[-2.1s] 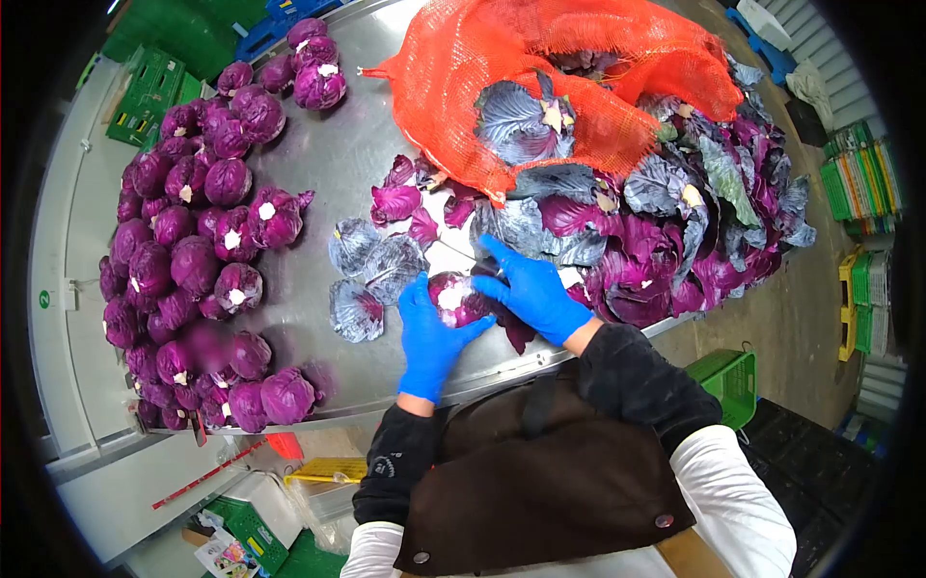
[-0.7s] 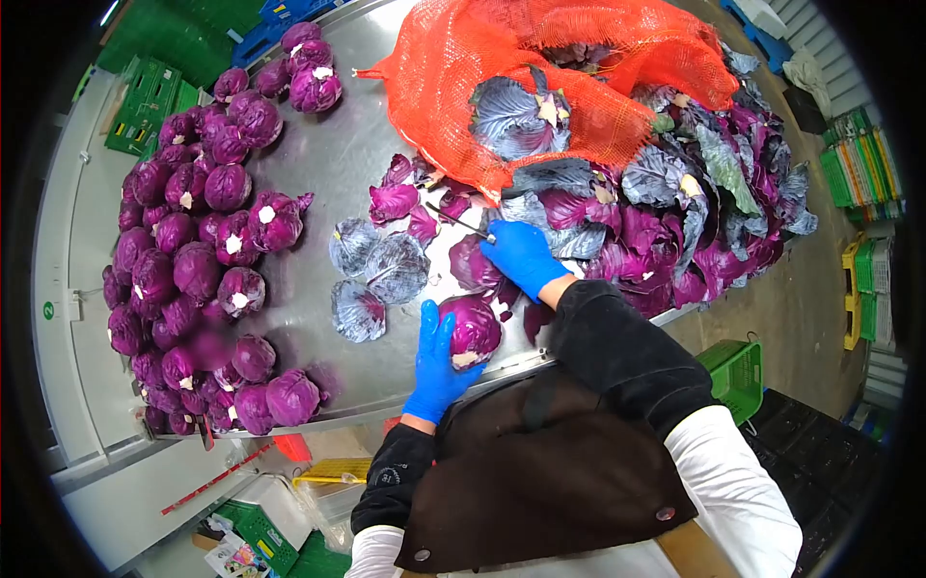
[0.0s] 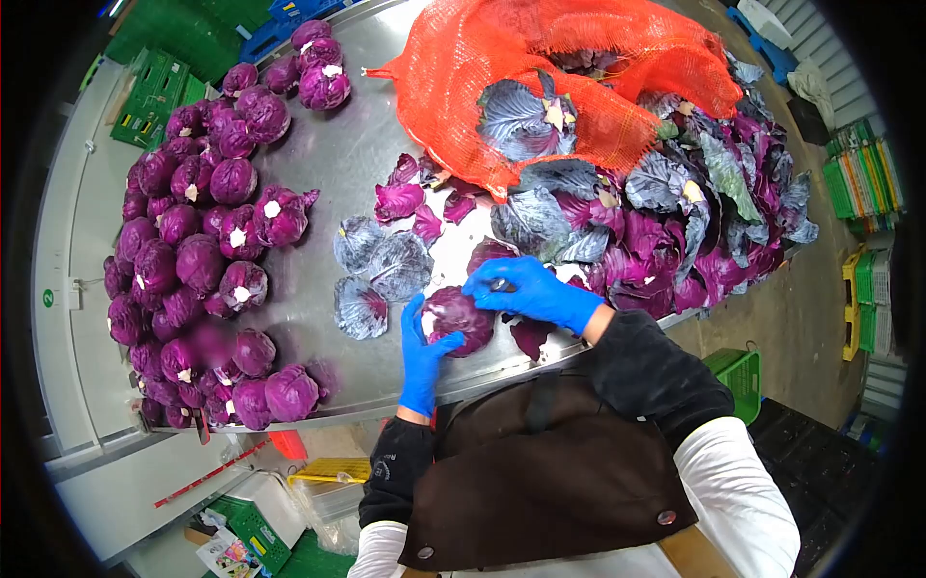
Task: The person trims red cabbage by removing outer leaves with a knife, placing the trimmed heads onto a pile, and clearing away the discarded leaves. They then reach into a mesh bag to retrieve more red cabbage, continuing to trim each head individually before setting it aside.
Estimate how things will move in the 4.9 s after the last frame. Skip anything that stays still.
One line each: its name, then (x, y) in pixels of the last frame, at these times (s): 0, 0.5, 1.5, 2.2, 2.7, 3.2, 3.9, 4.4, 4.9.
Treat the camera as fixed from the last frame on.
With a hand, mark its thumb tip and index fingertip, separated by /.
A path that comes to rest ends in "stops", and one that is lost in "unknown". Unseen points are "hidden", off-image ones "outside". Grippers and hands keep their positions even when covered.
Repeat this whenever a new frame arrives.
trimming knife: (499, 285) (532, 283) (534, 252) (494, 266) (580, 232) (623, 18) hidden hidden (463, 295)
red cabbage head: (457, 321) (456, 318) (288, 246) (169, 219) hidden hidden hidden hidden hidden
red cabbage head: (584, 64) (584, 64) (584, 64) (584, 64) (584, 64) (589, 47) (589, 42) (474, 294) (419, 320)
left hand: (461, 336)/(418, 297) (442, 324)/(433, 298) (260, 267)/(292, 231) (140, 232)/(156, 203) (489, 64)/(507, 63) (559, 61)/(546, 40) (574, 31)/(566, 30) (427, 287)/(455, 274) (412, 304)/(384, 290)
right hand: (480, 310)/(469, 291) (521, 299)/(517, 291) (524, 267)/(524, 243) (482, 278)/(482, 264) (567, 240)/(564, 231) (616, 34)/(623, 39) (619, 52)/(623, 30) (503, 292)/(514, 223) (458, 314)/(459, 288)

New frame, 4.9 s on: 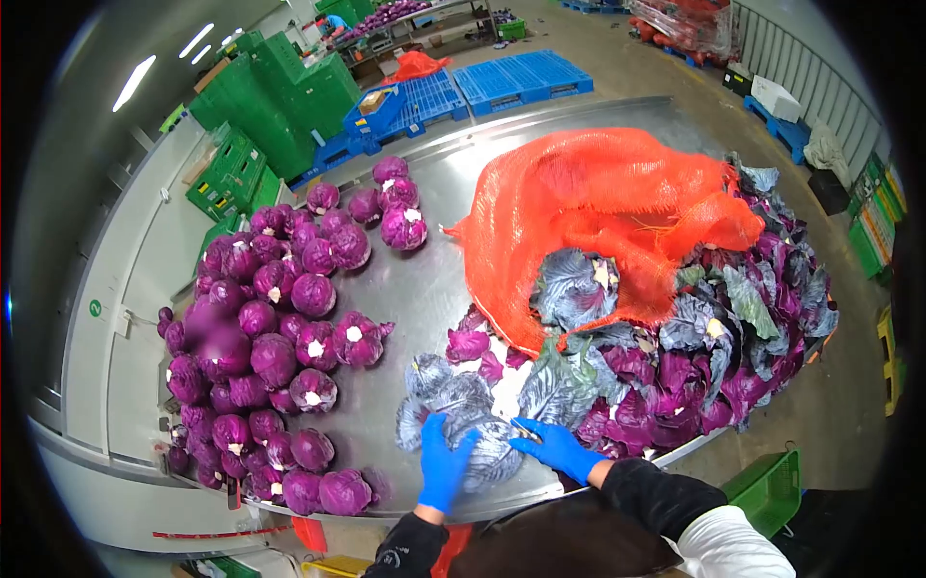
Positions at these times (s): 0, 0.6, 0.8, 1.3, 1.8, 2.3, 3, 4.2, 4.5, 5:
trimming knife: (518, 429) (535, 417) (508, 437) (515, 445) (549, 422) (578, 388) (545, 431) (563, 403) (519, 429) (525, 422)
red cabbage head: (479, 448) (478, 447) (479, 446) (477, 444) (510, 431) (505, 435) (502, 430) (489, 450) (502, 456) (514, 444)
small blue-grey cabbage leaf: hidden hidden hidden hidden (434, 434) (418, 346) stops
left hand: (476, 434)/(451, 420) (498, 467)/(457, 429) (495, 467)/(457, 429) (496, 461)/(460, 424) (435, 440)/(431, 426) (510, 448)/(480, 418) (518, 443)/(469, 407) (501, 467)/(460, 436) (512, 480)/(477, 437) (532, 468)/(483, 432)
right hand: (513, 445)/(515, 424) (537, 431)/(534, 409) (523, 461)/(525, 454) (518, 455)/(525, 451) (548, 443)/(548, 404) (573, 404)/(574, 388) (527, 450)/(535, 428) (563, 413)/(564, 406) (515, 435)/(516, 423) (522, 438)/(522, 418)

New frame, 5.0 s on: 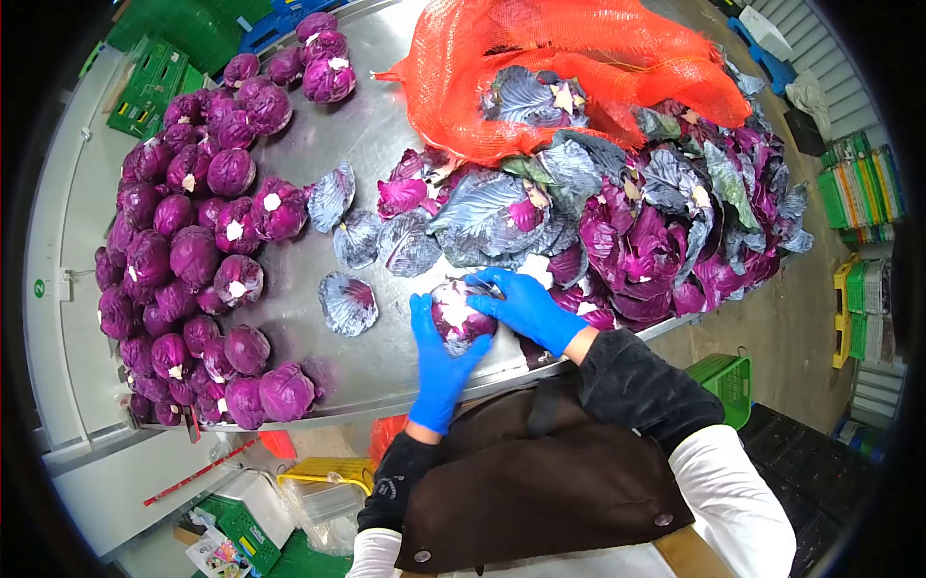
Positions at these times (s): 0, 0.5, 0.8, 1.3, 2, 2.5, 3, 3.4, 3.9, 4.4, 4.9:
trimming knife: (475, 286) (485, 246) (503, 247) (519, 285) (493, 243) (474, 272) (430, 306) (481, 247) (464, 276) (445, 338) (447, 314)
red cabbage head: (463, 314) (474, 318) (459, 337) (449, 322) (457, 322) (463, 299) (465, 317) (466, 333) (454, 342) (449, 337) (454, 351)
left hand: (486, 343)/(426, 300) (499, 345)/(442, 300) (484, 370)/(425, 322) (470, 347)/(413, 304) (476, 345)/(424, 304) (493, 328)/(431, 279) (488, 344)/(434, 287) (486, 365)/(445, 310) (470, 362)/(436, 319) (468, 354)/(434, 314) (467, 363)/(435, 320)
right hand: (472, 305)/(471, 281) (489, 261)/(503, 266) (490, 258)/(506, 252) (517, 304)/(511, 278) (510, 267)/(523, 259) (473, 293)/(477, 275) (458, 310)/(451, 282) (505, 274)/(517, 271) (479, 307)/(476, 266) (476, 345)/(458, 297) (464, 343)/(452, 294)

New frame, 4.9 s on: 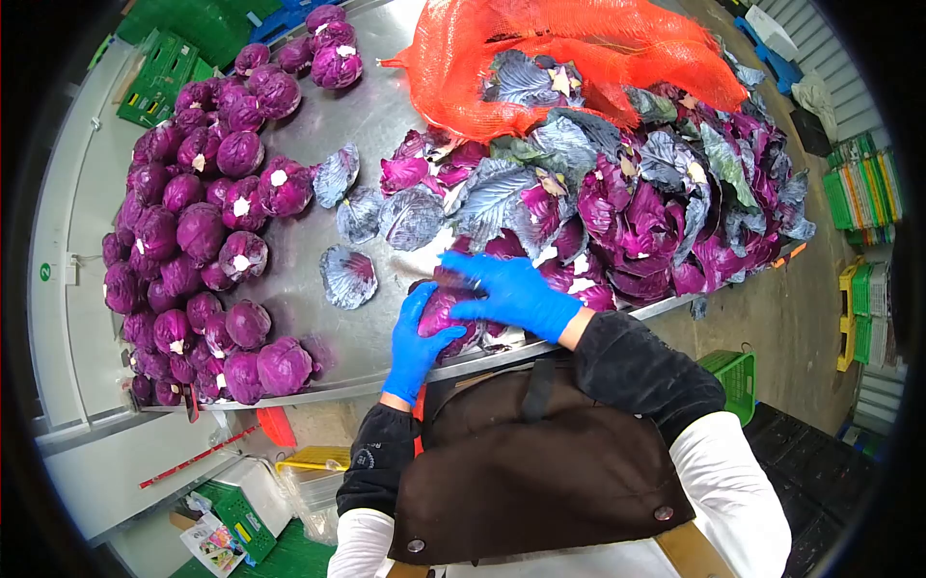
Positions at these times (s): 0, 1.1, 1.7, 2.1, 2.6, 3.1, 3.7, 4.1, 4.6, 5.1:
trimming knife: (441, 277) (512, 211) (507, 230) (419, 282) (526, 255) (522, 260) (534, 237) (525, 269) (561, 181) (546, 1)
red cabbage head: (449, 318) (429, 319) (424, 298) (437, 283) (447, 297) (439, 293) (352, 283) (210, 290) stops
left hand: (462, 332)/(432, 289) (446, 361)/(407, 273) (389, 297)/(403, 269) (409, 274)/(412, 259) (424, 278)/(437, 267) (406, 272)/(427, 263) (304, 287)/(345, 257) (205, 342)/(215, 310) (269, 175)/(278, 160) (524, 46)/(514, 48)
right hand: (458, 307)/(447, 258) (536, 246)/(527, 208) (549, 287)/(539, 283) (470, 304)/(441, 260) (515, 280)/(509, 270) (524, 280)/(512, 253) (521, 254)/(516, 246) (512, 277)/(506, 266) (548, 189)/(542, 175) (551, 21)/(553, 22)

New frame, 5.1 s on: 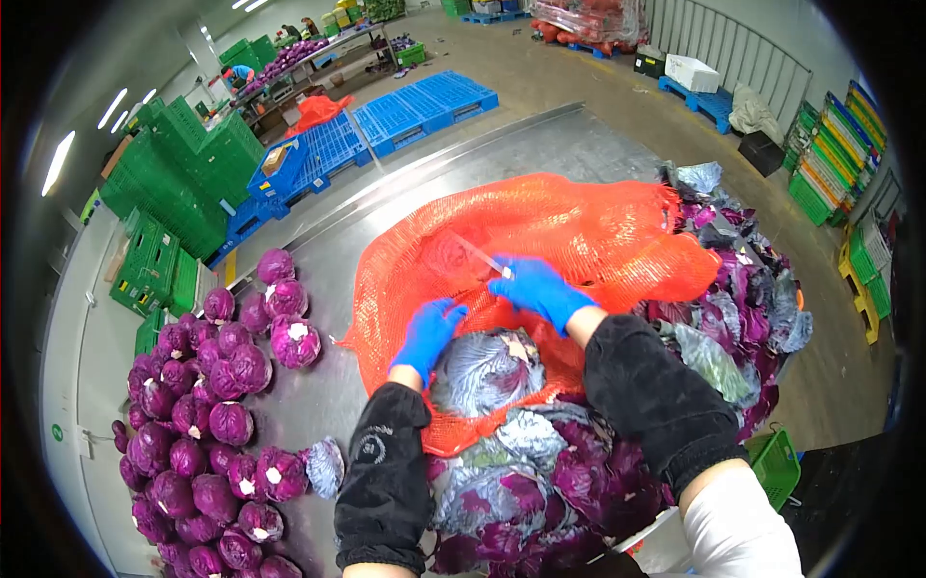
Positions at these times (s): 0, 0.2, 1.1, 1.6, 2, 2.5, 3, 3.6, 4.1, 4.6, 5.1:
trimming knife: (479, 254) (466, 225) hidden hidden (477, 555) (445, 559) (448, 529) hidden hidden (471, 539) (440, 543)
red cabbage head: hidden (452, 257) (444, 536) outside (413, 575) (407, 571) (410, 562) (446, 544) (434, 554) (452, 552) (460, 550)
orange mesh bag: (506, 267) (500, 270) (493, 306) stops
left hand: (469, 316)/(460, 311) (420, 250)/(402, 243) (410, 572)/(402, 527) outside/(372, 569) outside/(370, 551) (399, 567)/(368, 545) (392, 552)/(370, 535) (454, 544)/(378, 517) (424, 577)/(395, 549) (470, 565)/(415, 541) (490, 570)/(427, 525)
right hand: (489, 288)/(493, 276) (476, 249)/(485, 225) (489, 532)/(492, 515) (471, 535)/(473, 545) (473, 565)/(472, 550) outside/(474, 574) (465, 549)/(462, 543) (493, 561)/(487, 528) (555, 464)/(559, 443) (463, 558)/(460, 524) (460, 553)/(450, 528)

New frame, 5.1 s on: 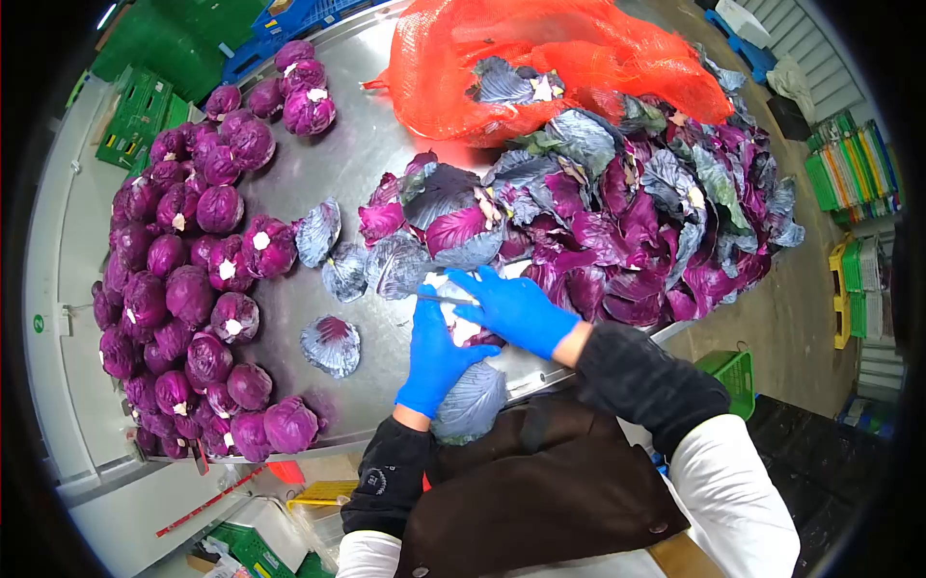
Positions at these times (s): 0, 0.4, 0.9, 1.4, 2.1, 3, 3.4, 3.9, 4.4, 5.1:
trimming knife: (446, 299) (448, 241) (496, 240) (491, 296) (490, 253) (519, 271) (488, 282) (467, 290) (472, 225) (483, 271)
red cabbage head: (466, 314) (454, 313) (469, 307) (473, 327) (450, 328) (449, 324) (464, 315) (468, 299) (456, 318) (462, 317)
left hand: (496, 345)/(430, 283) (479, 343)/(406, 303) (498, 345)/(426, 301) (474, 361)/(442, 293) (471, 357)/(407, 321) (463, 349)/(407, 306) (461, 352)/(408, 296) (499, 326)/(423, 277) (479, 353)/(416, 309) (388, 259)/(369, 250)
right hand: (467, 314)/(460, 281) (471, 262)/(473, 236) (503, 254)/(508, 242) (483, 311)/(478, 269) (494, 273)/(504, 267) (532, 312)/(531, 297) (475, 308)/(473, 273) (494, 315)/(495, 266) (482, 256)/(494, 233) (475, 320)/(498, 251)

